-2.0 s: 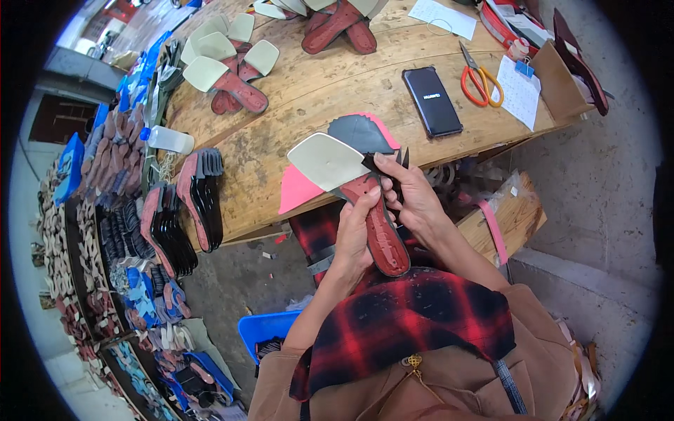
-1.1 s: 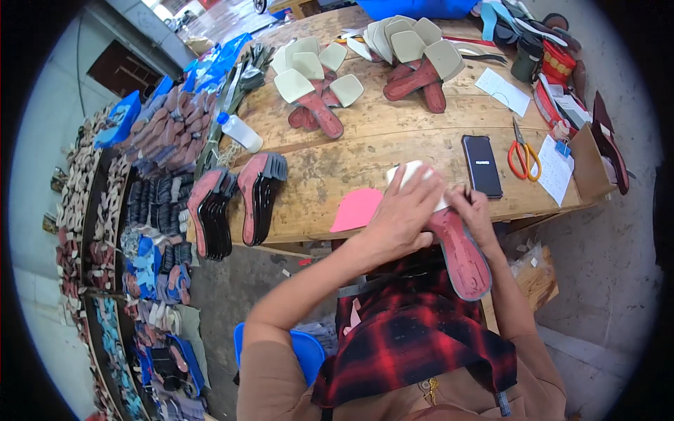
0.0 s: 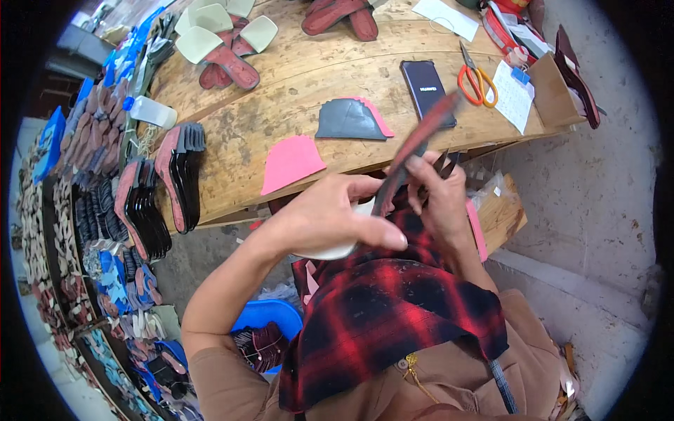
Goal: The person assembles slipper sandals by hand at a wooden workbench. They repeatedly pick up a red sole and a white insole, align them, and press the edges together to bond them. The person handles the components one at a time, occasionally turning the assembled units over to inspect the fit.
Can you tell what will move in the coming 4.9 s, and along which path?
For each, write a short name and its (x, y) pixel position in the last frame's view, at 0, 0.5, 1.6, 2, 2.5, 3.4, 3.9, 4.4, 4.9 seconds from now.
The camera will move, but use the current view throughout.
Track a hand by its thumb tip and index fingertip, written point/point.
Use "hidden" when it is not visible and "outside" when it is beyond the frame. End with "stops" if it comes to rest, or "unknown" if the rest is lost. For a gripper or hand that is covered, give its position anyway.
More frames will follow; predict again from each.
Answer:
red sole with white toe pad: (392, 184) (401, 211) (381, 165) (374, 207) (379, 217) (336, 189) (336, 198) (336, 144) (368, 189)
glossy black edging strip: (413, 174) (419, 180) (381, 121) (417, 144) (416, 150) (367, 110) (415, 143) (403, 124) (405, 141)
left hand: (399, 240)/(393, 202) (394, 252)/(384, 203) (406, 199)/(400, 153) (392, 236)/(390, 188) (387, 193)/(388, 202) (385, 222)/(365, 136) (376, 224)/(369, 153) (367, 117)/(335, 80) (335, 97)/(333, 86)
right hand: (420, 160)/(404, 163) (439, 172)/(436, 176) (413, 119)/(384, 114) (419, 139)/(400, 149) (429, 134)/(415, 150) (383, 83)/(352, 93) (437, 117)/(422, 124) (378, 127)/(371, 117) (393, 146)/(372, 139)

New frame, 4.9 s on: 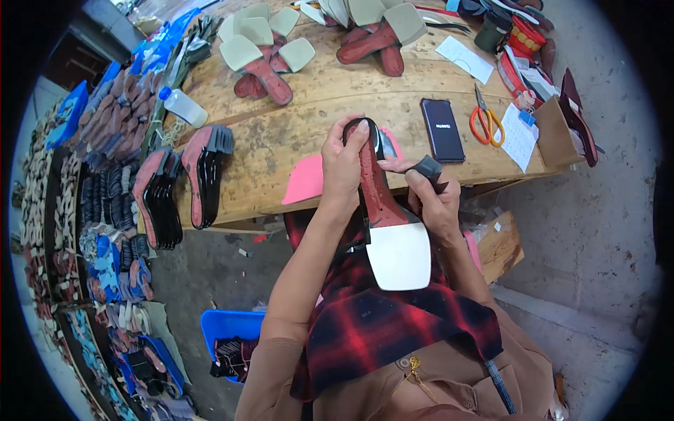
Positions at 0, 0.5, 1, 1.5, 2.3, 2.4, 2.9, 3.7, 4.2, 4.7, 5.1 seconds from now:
red sole with white toe pad: (383, 208) (401, 181) (406, 207) (396, 204) (414, 173) (416, 181) (421, 203) (384, 156) (378, 183) (393, 201) (379, 239)
glossy black edging strip: (421, 168) (406, 162) (408, 184) (412, 176) (436, 150) (416, 158) (426, 172) (395, 122) (399, 158) (393, 215) (386, 261)
glossy black strip offcut: hidden hidden hidden hidden hidden hidden hidden (418, 118) (420, 126) (426, 129) (426, 129)
left hand: (364, 124)/(363, 114) (354, 145)/(375, 146) (393, 252)/(399, 202) (384, 243)/(391, 201) (433, 232)/(416, 165) (429, 228)/(414, 160) (431, 252)/(412, 191) (395, 196)/(383, 134) (378, 227)/(388, 163) (393, 218)/(379, 199) (366, 257)/(368, 268)
right hand: (411, 172)/(394, 163) (381, 211)/(402, 154) (423, 173)/(399, 178) (429, 183)/(406, 174) (446, 173)/(425, 143) (432, 183)/(427, 137) (432, 153)/(429, 156) (424, 127)/(409, 147) (406, 155)/(400, 157) (401, 192)/(392, 177) (389, 201)/(380, 202)

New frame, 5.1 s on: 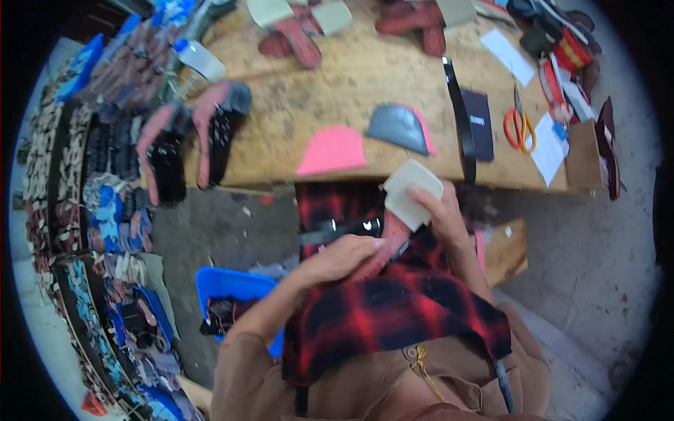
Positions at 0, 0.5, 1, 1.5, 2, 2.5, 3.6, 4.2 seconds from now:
red sole with white toe pad: (396, 226) (385, 225) (366, 145) (345, 152) (364, 150) (376, 180) (371, 206) (366, 203)
glossy black edging strip: (398, 250) (390, 246) (379, 164) (362, 180) (379, 177) (392, 193) (383, 219) (378, 219)
left hand: (379, 243)/(377, 253) (380, 197)/(391, 196) (338, 108)/(351, 114) (311, 116)/(327, 126) (335, 109)/(351, 119) (350, 131)/(374, 129) (363, 161)/(372, 149) (373, 165)/(377, 157)
right hand: (415, 190)/(404, 188) (406, 180)/(392, 177) (383, 142)/(378, 149) (362, 156)/(365, 177) (380, 154)/(377, 175) (415, 156)/(402, 154) (404, 191)/(410, 188) (393, 194)/(393, 184)

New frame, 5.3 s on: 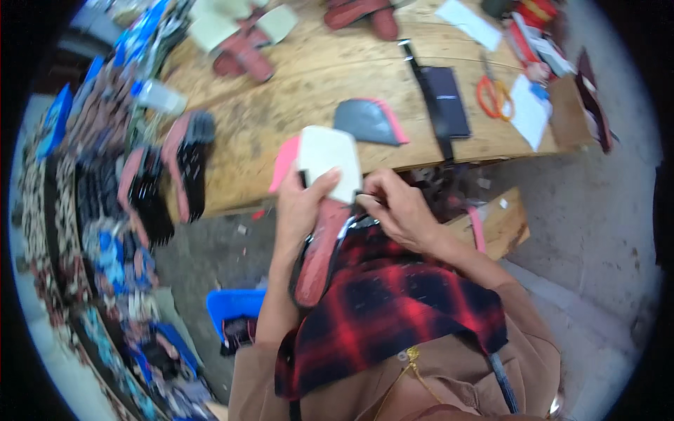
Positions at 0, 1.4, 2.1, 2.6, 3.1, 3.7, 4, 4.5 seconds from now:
red sole with white toe pad: (330, 208) (339, 183) (348, 196) (352, 195) (349, 180) (270, 98) (358, 112) (466, 107)
glossy black edging strip: (345, 226) (358, 204) (368, 210) (370, 210) (370, 191) (282, 142) (349, 160) (415, 196)
left hand: (334, 173)/(321, 159) (336, 138)/(323, 126) (364, 150)/(354, 139) (362, 146)/(357, 135) (345, 122)/(338, 118) (230, 56)/(224, 52) (339, 70)/(325, 59) (405, 217)/(404, 211)
right hand: (361, 204)/(369, 188) (369, 172)/(378, 152) (389, 189)/(398, 188) (381, 187)/(390, 178) (392, 183)/(410, 186) (401, 194)/(398, 188) (367, 161)/(373, 160) (451, 129)/(443, 145)

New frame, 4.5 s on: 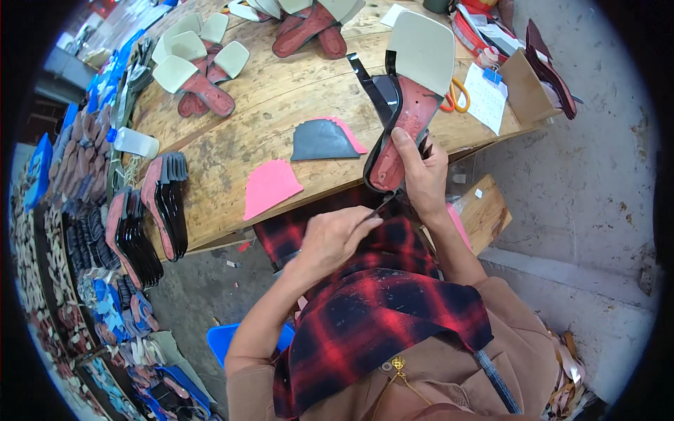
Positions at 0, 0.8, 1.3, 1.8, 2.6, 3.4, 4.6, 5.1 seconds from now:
red sole with white toe pad: (411, 107) (494, 168) (261, 80) (238, 96) stops
red sole with white toe pad: (197, 59) (197, 59) (197, 59) (197, 59) (197, 59) (197, 59) (197, 59) (185, 70)
glossy black edging strip: (379, 202) (75, 210) (233, 250) (300, 252) (283, 213) (369, 197) (384, 150) (384, 152)
left hand: (372, 224)/(371, 218) (66, 232)/(64, 217) (203, 283)/(221, 248) (278, 268)/(301, 236) (265, 230)/(270, 193) (336, 164)/(340, 154) (215, 78)/(189, 97) (209, 91)/(206, 100)
right hand: (401, 131)/(396, 149) (496, 185)/(485, 184) (262, 92)/(273, 102) (241, 115)/(264, 108) (306, 208)/(303, 219) (389, 216)/(391, 222) (377, 146)/(375, 149) (379, 149)/(377, 149)

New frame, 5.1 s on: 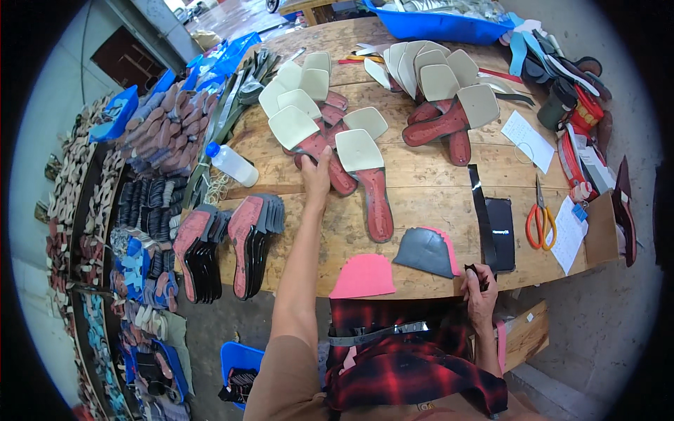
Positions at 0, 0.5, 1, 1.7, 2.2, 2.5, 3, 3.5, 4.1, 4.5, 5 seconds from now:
red sole with white toe pad: (370, 179) (370, 179) (370, 179) (389, 176) (514, 214) (500, 243) (489, 257) (502, 261) (498, 260) (451, 270) (332, 216)
red sole with white toe pad: (313, 147) (317, 158) (309, 159) (284, 124) (363, 205) (371, 193) stops
red sole with white toe pad: (313, 121) (317, 132) (313, 126) (281, 64) (403, 200) (405, 196) (399, 189) (395, 182) (396, 188) stops
glossy black edging strip: (473, 276) (472, 277) (472, 282) (414, 267) (500, 276) (494, 286) (488, 299) (497, 300) (493, 301) (454, 308) (455, 318)
left hand: (328, 150)/(320, 154) (332, 161)/(317, 161) (320, 163)/(313, 156) (309, 128)/(297, 114) (360, 210)/(353, 196) (376, 201)/(372, 191) (397, 192)/(396, 191) (396, 190)/(391, 191) (402, 198)/(397, 198) (323, 324)/(308, 317) (333, 218)/(331, 216)
right hand: (471, 272)/(468, 271) (470, 272)/(466, 270) (470, 271)/(467, 269) (400, 210)/(396, 212) (514, 240)/(503, 244) (499, 267)/(492, 271) (489, 280)/(483, 283) (500, 283)/(493, 287) (496, 283)/(489, 286) (455, 297)/(449, 301) (461, 286)/(456, 290)

